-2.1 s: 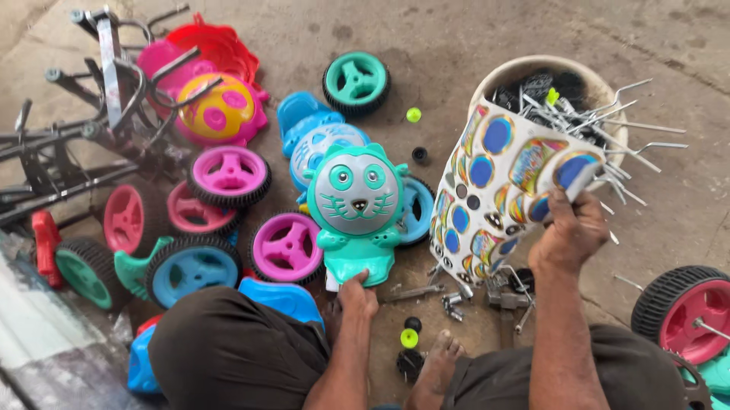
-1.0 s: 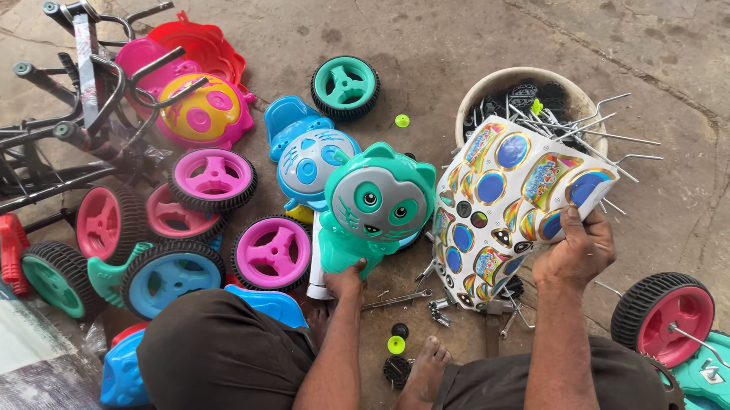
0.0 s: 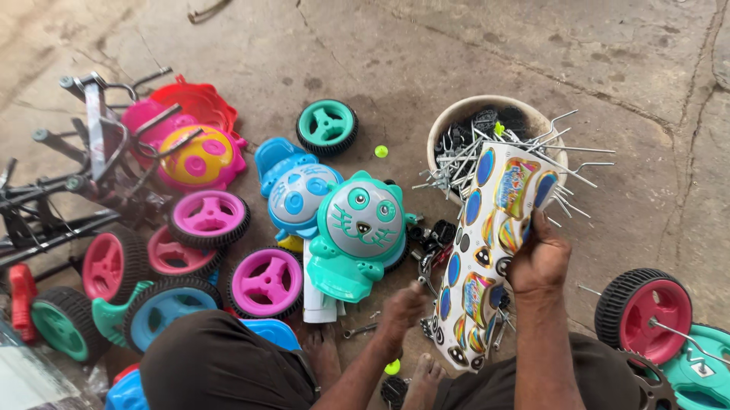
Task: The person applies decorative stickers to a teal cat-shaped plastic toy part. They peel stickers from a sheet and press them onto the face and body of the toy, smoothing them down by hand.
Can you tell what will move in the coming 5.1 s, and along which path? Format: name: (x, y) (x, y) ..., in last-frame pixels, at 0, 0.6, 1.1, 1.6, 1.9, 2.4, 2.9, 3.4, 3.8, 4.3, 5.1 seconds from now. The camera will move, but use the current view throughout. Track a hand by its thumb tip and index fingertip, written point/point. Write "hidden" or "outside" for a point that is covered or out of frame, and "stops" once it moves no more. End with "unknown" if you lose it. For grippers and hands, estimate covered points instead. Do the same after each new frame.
white sheet of colorful stickers: (493, 248) (408, 195) (398, 183) (396, 192) (401, 191) (407, 216) (455, 186) (425, 214) (421, 221) (407, 241) (398, 225)
colorful cartoon logo sticker: hidden (351, 184) (350, 187) (350, 191) (353, 192) (359, 198) hidden hidden hidden hidden (353, 203)
left hand: (424, 270)/(428, 290) (368, 224)/(363, 198) (365, 224)/(358, 197) (367, 223)/(361, 198) (368, 228)/(366, 202) (366, 233)/(366, 208) (405, 240)/(392, 222) (406, 244)/(403, 232) (385, 223)/(363, 198) (383, 235)/(380, 219) (363, 220)/(360, 193)
right hand: (541, 210)/(525, 194) (475, 234)/(445, 225) (414, 248)/(412, 223) (418, 243)/(414, 226) (431, 236)/(425, 221) (447, 225)/(439, 217) (428, 228)/(423, 219) (417, 234)/(415, 230) (444, 247)/(427, 220) (450, 230)/(440, 218) (434, 244)/(423, 229)

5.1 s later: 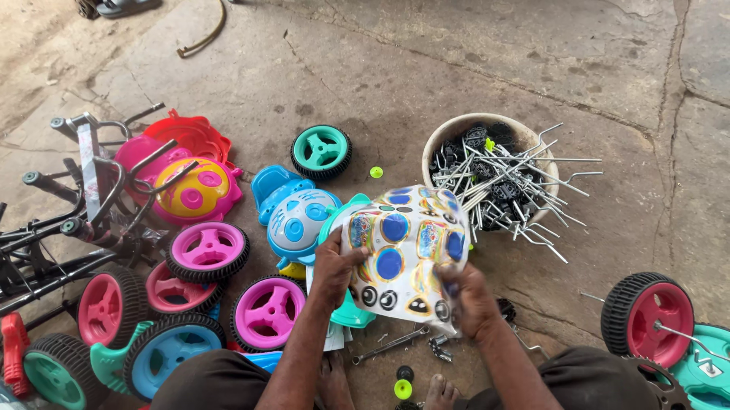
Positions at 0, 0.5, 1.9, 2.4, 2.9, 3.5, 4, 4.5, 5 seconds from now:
white sheet of colorful stickers: (406, 251) (398, 248) (401, 238) (415, 235) (415, 237) (408, 224) (408, 225) (408, 230) (406, 232)
colorful cartoon logo sticker: (359, 231) (355, 261) (359, 233) (372, 231) (375, 232) hidden hidden hidden hidden
left hand: (371, 248)/(365, 221) (362, 269)/(342, 240) (346, 237)/(347, 227) (363, 245)/(363, 232) (365, 244)/(370, 241) (396, 257)/(403, 250) (400, 262)/(405, 252) (393, 263)/(398, 254) (387, 250)/(398, 249)
right hand: (443, 268)/(430, 252) (418, 289)/(414, 283) (432, 263)/(431, 249) (448, 254)/(454, 241) (451, 253)/(458, 240) (401, 266)/(406, 247) (408, 258)/(407, 252) (424, 253)/(421, 253) (397, 272)/(397, 262)

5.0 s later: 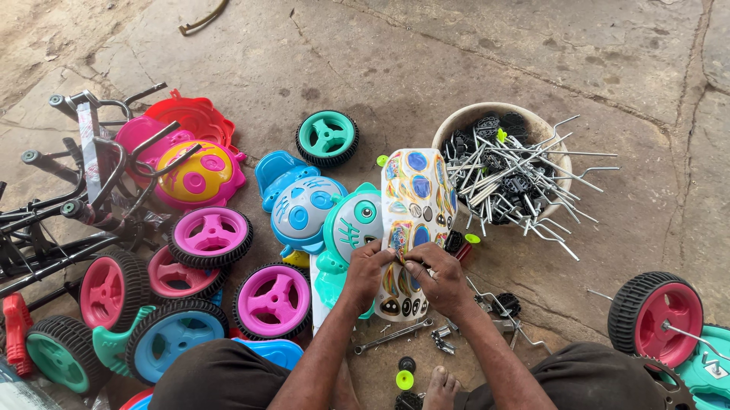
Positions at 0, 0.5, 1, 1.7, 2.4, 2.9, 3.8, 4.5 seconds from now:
teal cat-shaped plastic toy part: (351, 240) (351, 240) (351, 240) (351, 240) (351, 240) (351, 240) (353, 254) (581, 203)
white sheet of colorful stickers: (415, 224) (416, 226) (417, 227) (418, 222) (466, 275) (473, 290) stops
colorful cartoon logo sticker: hidden (406, 246) (406, 241) (440, 232) (390, 260) (353, 282) (367, 280) (535, 333)
left hand: (398, 243)/(408, 242) (401, 241)/(414, 249) (396, 238)/(410, 246) (401, 245)/(415, 256) (461, 288)/(469, 297) (346, 271)/(332, 253) (339, 274)/(335, 278) (415, 297)/(435, 268)
right hand: (406, 267)/(407, 256) (420, 254)/(417, 254) (417, 258)/(417, 252) (467, 234)/(461, 233) (461, 265)/(462, 260) (373, 283)/(373, 268) (378, 274)/(376, 274) (584, 355)/(567, 335)

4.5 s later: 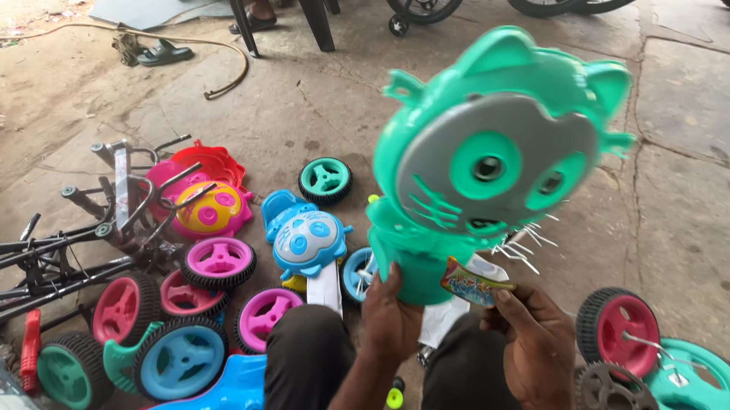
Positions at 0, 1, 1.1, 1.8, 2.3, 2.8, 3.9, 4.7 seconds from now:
teal cat-shaped plastic toy part: (479, 177) (514, 250) (514, 252) (512, 249) (510, 246) (517, 252) stops
colorful cartoon logo sticker: (476, 286) (458, 356) stops
left hand: (390, 264)/(405, 246) (404, 330)/(439, 318) (405, 330)/(437, 318) (407, 332)/(437, 319) (411, 330)/(439, 317) (413, 330)/(443, 319) (413, 332)/(442, 321) (440, 342)/(445, 323)
right hand: (507, 295)/(498, 286) (476, 360)/(476, 357) (475, 361)/(476, 356) (484, 368)/(483, 354) (491, 362)/(490, 351) (483, 362)/(484, 351) stops

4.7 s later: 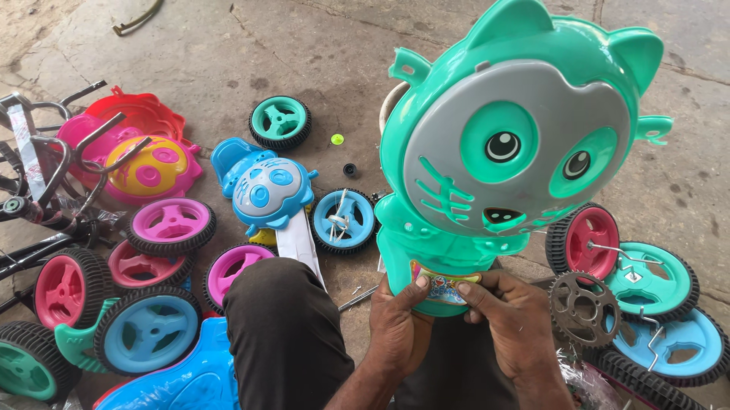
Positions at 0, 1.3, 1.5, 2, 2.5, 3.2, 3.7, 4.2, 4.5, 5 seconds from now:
teal cat-shaped plastic toy part: (498, 171) (488, 171) (503, 176) (443, 133) (403, 196) (353, 162) (388, 149) (357, 147) (368, 154) (347, 145)
colorful cartoon logo sticker: (445, 287) (431, 282) (427, 280) (399, 250) (382, 242) (365, 234) (379, 226) (384, 219) (380, 224) (377, 223)
left hand: (422, 278)/(425, 257) (426, 295)/(426, 260) (419, 287)/(426, 260) (403, 255)/(391, 218) (353, 214)/(345, 199) (361, 204)/(315, 185) (353, 202)/(341, 182) (354, 208)/(352, 200) (363, 206)/(362, 193) (351, 200)/(347, 188)
right hand: (462, 289)/(461, 282) (458, 360)/(450, 334) (455, 344)/(454, 306) (453, 304)/(473, 277) (403, 215)/(403, 200) (367, 201)/(379, 182) (398, 195)/(394, 184) (357, 209)/(397, 190) (384, 200)/(403, 188) (399, 195)/(391, 187)

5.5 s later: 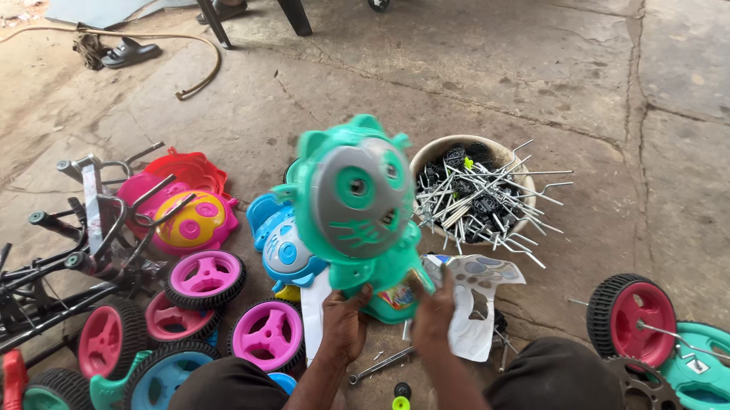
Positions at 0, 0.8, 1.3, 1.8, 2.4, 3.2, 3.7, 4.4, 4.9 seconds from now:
teal cat-shaped plastic toy part: (363, 221) (352, 253) (336, 284) (319, 294) stops
white sheet of colorful stickers: (474, 300) (474, 300) (474, 300) (474, 300) (474, 300) (465, 290) (447, 291) (392, 281) (378, 269)
colorful cartoon logo sticker: (400, 294) (385, 311) (373, 345) (372, 348) (372, 348) (372, 348) hidden hidden hidden
left hand: (369, 284)/(366, 272) (305, 268)/(324, 268) (323, 290)/(307, 284) (315, 278)/(310, 272) (316, 273)/(316, 269) (393, 305)/(443, 332) (365, 281)/(396, 276) (372, 293)/(375, 266) (351, 260)/(336, 235)
right hand: (411, 274)/(437, 265) (414, 281)/(409, 269) (392, 320)/(394, 311) (418, 345)/(426, 299) (397, 325)/(391, 307) (497, 263)/(499, 277) (478, 275)/(486, 274) (437, 264)/(414, 263) (409, 281)/(404, 272)

